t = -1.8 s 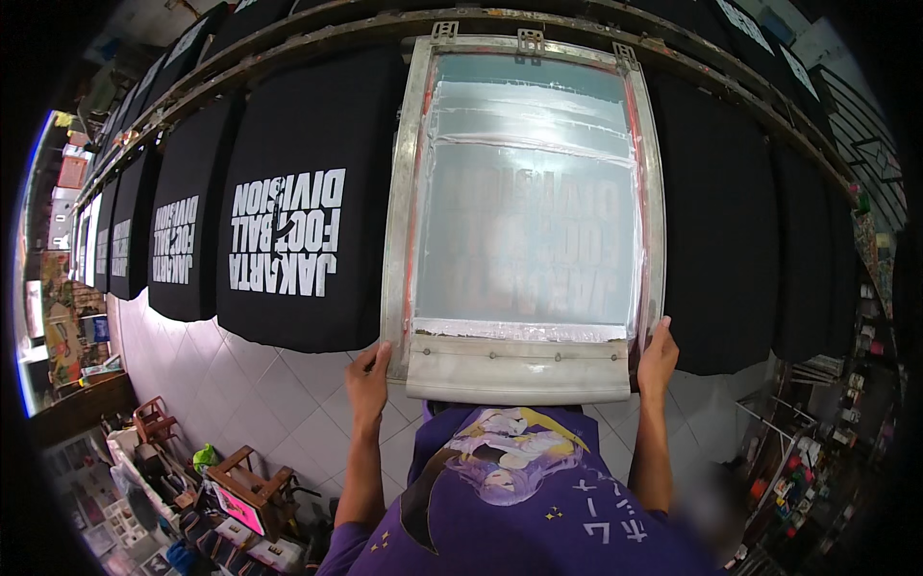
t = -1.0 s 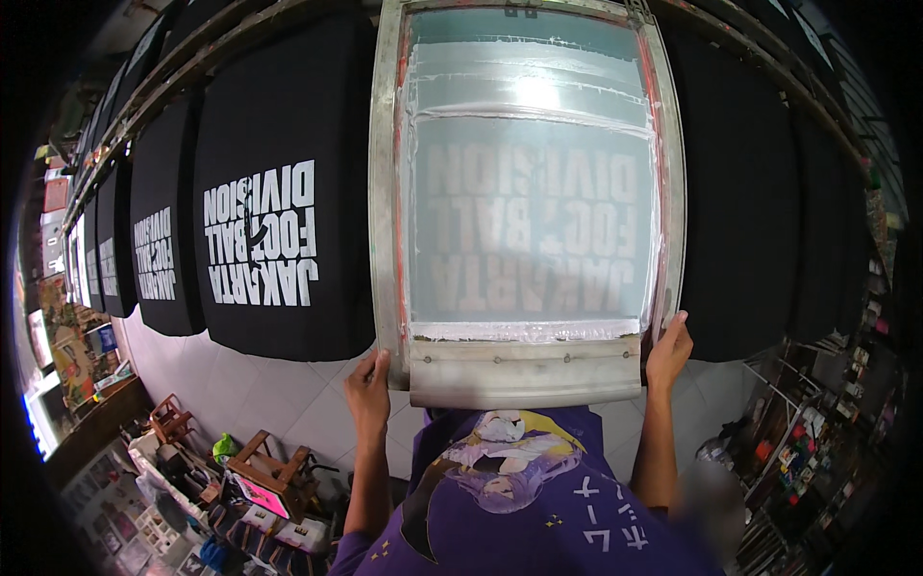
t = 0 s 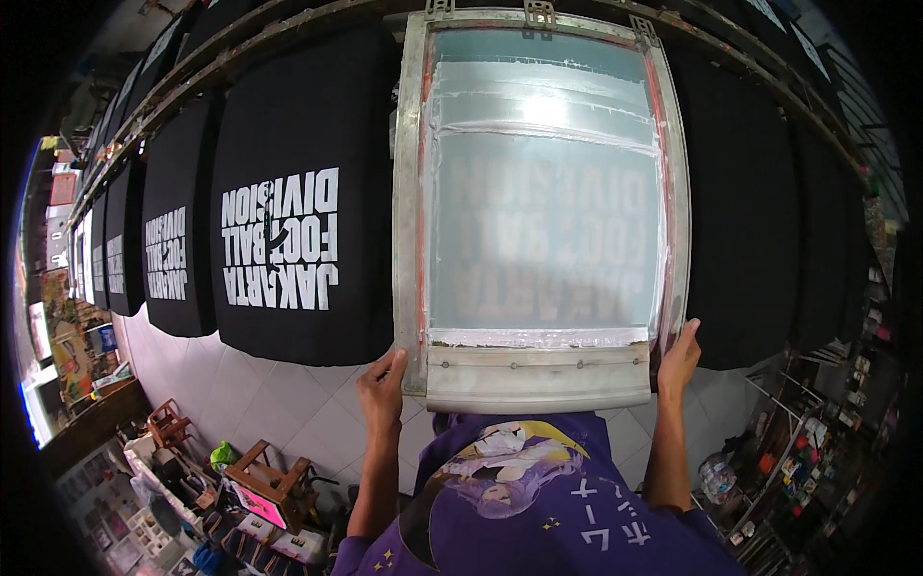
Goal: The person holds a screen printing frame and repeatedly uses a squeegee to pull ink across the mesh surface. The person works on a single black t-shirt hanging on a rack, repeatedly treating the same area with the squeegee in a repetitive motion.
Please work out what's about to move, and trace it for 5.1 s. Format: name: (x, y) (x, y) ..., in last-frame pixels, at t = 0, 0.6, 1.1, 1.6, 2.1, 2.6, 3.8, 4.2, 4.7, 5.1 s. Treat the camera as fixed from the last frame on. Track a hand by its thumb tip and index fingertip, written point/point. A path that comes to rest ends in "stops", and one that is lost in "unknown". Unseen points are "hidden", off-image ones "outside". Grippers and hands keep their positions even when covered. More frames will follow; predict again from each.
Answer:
metal screen printing frame: (544, 202) (546, 208) (561, 201) (750, 298) (772, 326) (743, 262) (732, 222) (734, 222) (735, 225) (750, 233)
wide aluminum squeegee: (538, 377) (540, 379) (547, 384) (657, 440) (706, 439) (715, 396) (731, 360) (735, 360) (735, 356) (727, 354)
left hand: (402, 352)/(398, 353) (391, 333)/(393, 324) (412, 314)/(408, 302) (641, 380)/(623, 351) (712, 384)/(693, 362) (678, 344)/(659, 329) (667, 310)/(646, 298) (674, 307)/(650, 295) (662, 303)/(641, 291) (696, 323)/(682, 311)
right hand: (694, 318)/(671, 332) (698, 303)/(673, 318) (713, 297)/(684, 303) (781, 434)/(759, 417) (795, 426)/(778, 420) (812, 347)/(791, 338) (811, 295)/(792, 295) (807, 298)/(790, 295) (797, 301)/(800, 292) (756, 370)/(762, 352)

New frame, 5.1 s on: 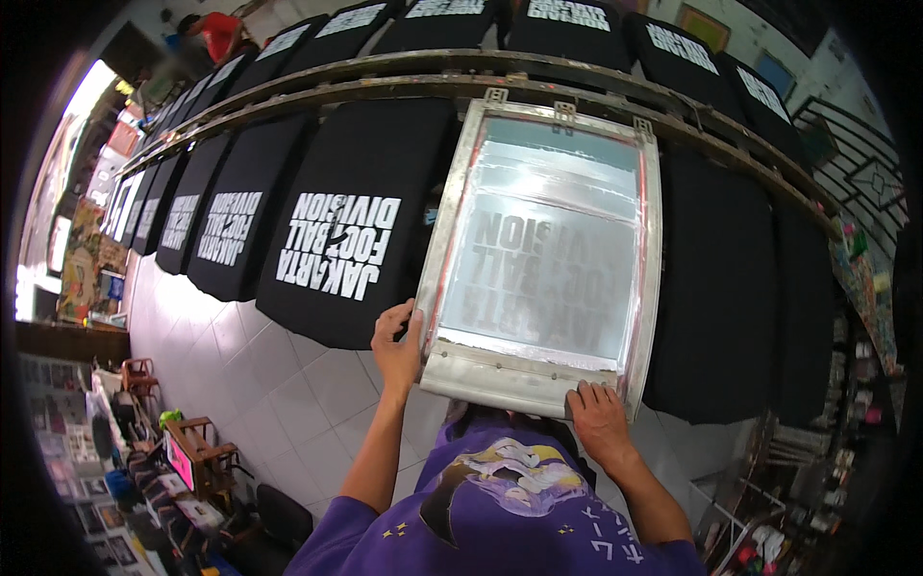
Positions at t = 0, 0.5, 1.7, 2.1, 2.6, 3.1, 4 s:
wide aluminum squeegee: (516, 383) (526, 360) (550, 272) (556, 207) (526, 381) (536, 337) (524, 389)
left hand: (420, 313)/(411, 302) (463, 358)/(466, 333) (472, 268)/(482, 247) (495, 199)/(496, 184) (454, 384)/(471, 358) (462, 337)/(475, 315) (452, 374)/(468, 365)
right hand: (575, 418)/(575, 393) (598, 375)/(602, 361) (627, 296)/(627, 278) (628, 227)/(624, 218) (601, 402)/(603, 392) (616, 358)/(612, 348) (597, 402)/(595, 398)

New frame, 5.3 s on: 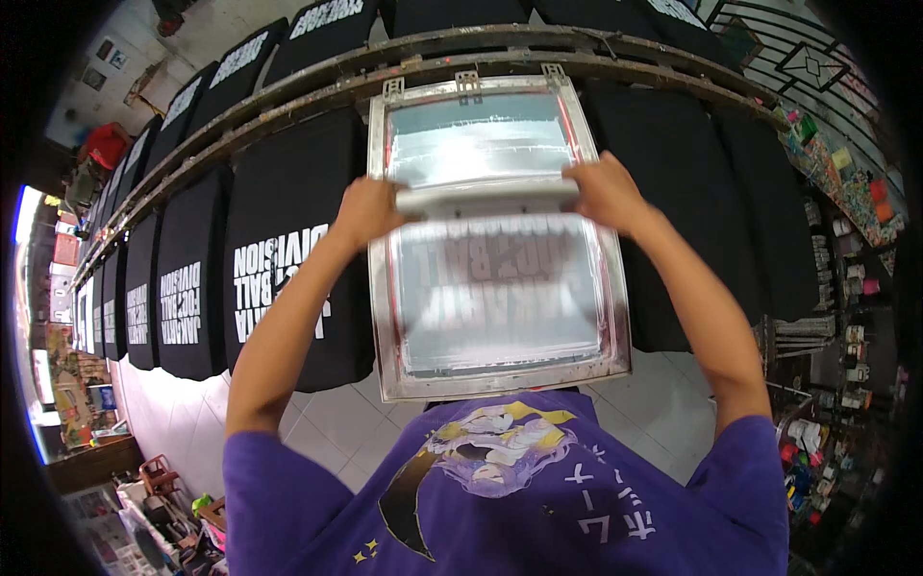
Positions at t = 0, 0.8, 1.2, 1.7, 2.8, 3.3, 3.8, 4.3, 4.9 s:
metal screen printing frame: (496, 230) (496, 230) (496, 230) (496, 230) (492, 240) (661, 284) (723, 389) (748, 358) (687, 260)
wide aluminum squeegee: (487, 197) (492, 235) (494, 274) (506, 386) (512, 386) (609, 441) (633, 481) (688, 455) (693, 392)
left hand: (419, 225)/(405, 198) (422, 257)/(425, 232) (417, 293)/(407, 274) (446, 411)/(441, 392) (383, 335)/(387, 345) (547, 358)/(532, 345) (643, 391)/(628, 374) (688, 385)/(666, 376) (632, 346)/(611, 350)
right hand: (571, 209)/(570, 188) (569, 233)/(559, 218) (586, 273)/(577, 255) (584, 404)/(569, 376) (639, 266)/(627, 278) (764, 409)/(742, 404) (741, 506)/(720, 512) (778, 451)/(763, 457) (784, 318)/(766, 319)

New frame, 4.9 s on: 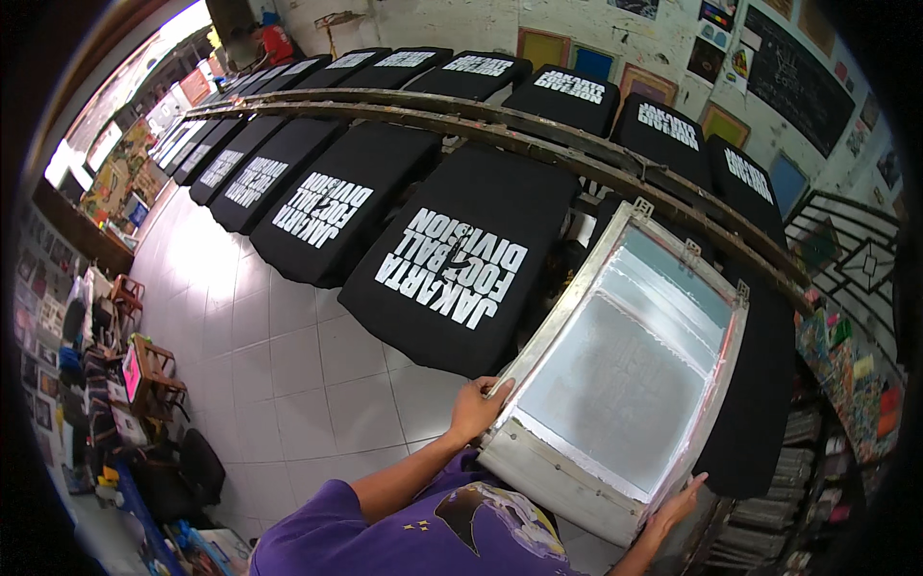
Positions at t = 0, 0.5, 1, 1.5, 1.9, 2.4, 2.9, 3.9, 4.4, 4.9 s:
metal screen printing frame: (625, 367) (619, 334) (623, 333) stops
wide aluminum squeegee: (560, 484) (574, 449) (582, 447) (590, 444) stops
left hand: (513, 383)/(500, 387) (511, 357)/(498, 364) (517, 354)/(503, 361) (527, 349)/(513, 359) (532, 355)/(521, 360) (528, 356)/(519, 361) (521, 357)/(509, 358) (521, 349)/(509, 348) (521, 349)/(510, 348) (533, 355)/(521, 355)
right hand: (706, 474)/(690, 476) (714, 422)/(697, 429) (720, 413)/(699, 417) (723, 409)/(704, 413) (719, 409)/(705, 414) (710, 414)/(696, 420) (695, 416)/(696, 413) (697, 411)/(699, 407) (694, 409)/(698, 406) (700, 419)/(705, 414)

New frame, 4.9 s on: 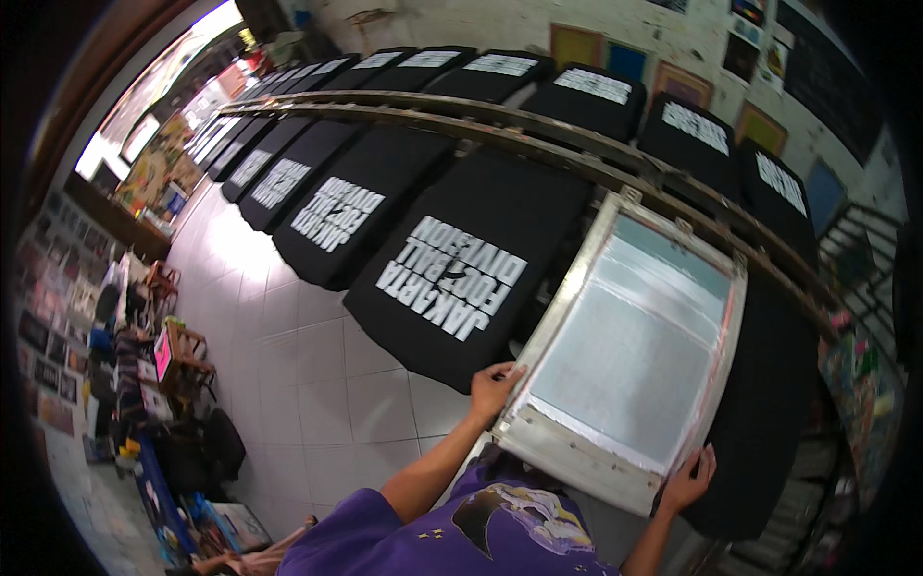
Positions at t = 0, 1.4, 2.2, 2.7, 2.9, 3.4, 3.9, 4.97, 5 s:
wide aluminum squeegee: (577, 462) (577, 460) (592, 459) (592, 450) (624, 407) (659, 287) (615, 352) (671, 301) (671, 302)
left hand: (525, 370)/(516, 368) (507, 360)/(504, 352) (552, 457)/(560, 420) (527, 424)/(545, 414) (556, 381)/(576, 368) (621, 278)/(613, 264) (569, 403)/(556, 369) (630, 285)/(629, 272) (631, 285)/(630, 271)
right hand: (696, 453)/(704, 448) (651, 485)/(646, 484) (624, 489)/(627, 475) (645, 475)/(645, 471) (685, 435)/(684, 426) (715, 305)/(706, 300) (666, 312)/(665, 319) (717, 330)/(715, 327) (717, 333)/(714, 330)

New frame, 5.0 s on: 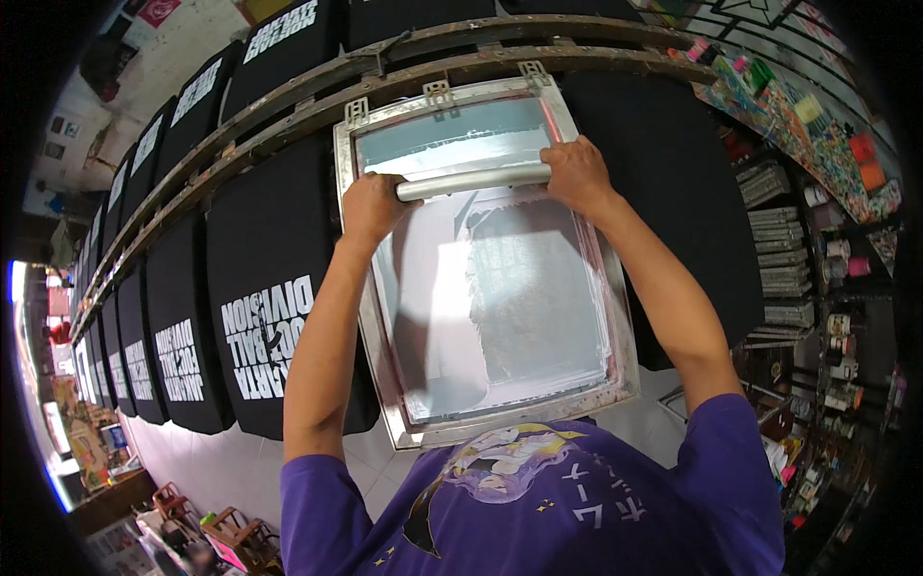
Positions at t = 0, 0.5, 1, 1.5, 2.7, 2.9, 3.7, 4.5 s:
wide aluminum squeegee: (475, 181) (529, 282) (468, 256) (461, 172) (504, 372) (485, 270) (501, 375) (505, 379)
left hand: (416, 203)/(405, 190) (484, 228)/(494, 223) (395, 255)/(391, 240) (406, 192)/(388, 180) (434, 391)/(437, 376) (412, 296)/(413, 274) (422, 392)/(427, 378) (435, 398)/(441, 383)
right hand: (556, 169)/(551, 168) (568, 349)/(585, 335) (542, 275)/(557, 264) (543, 157)/(534, 150) (588, 366)/(578, 350) (571, 260)/(558, 246) (587, 371)/(581, 357) (589, 372)/(579, 354)

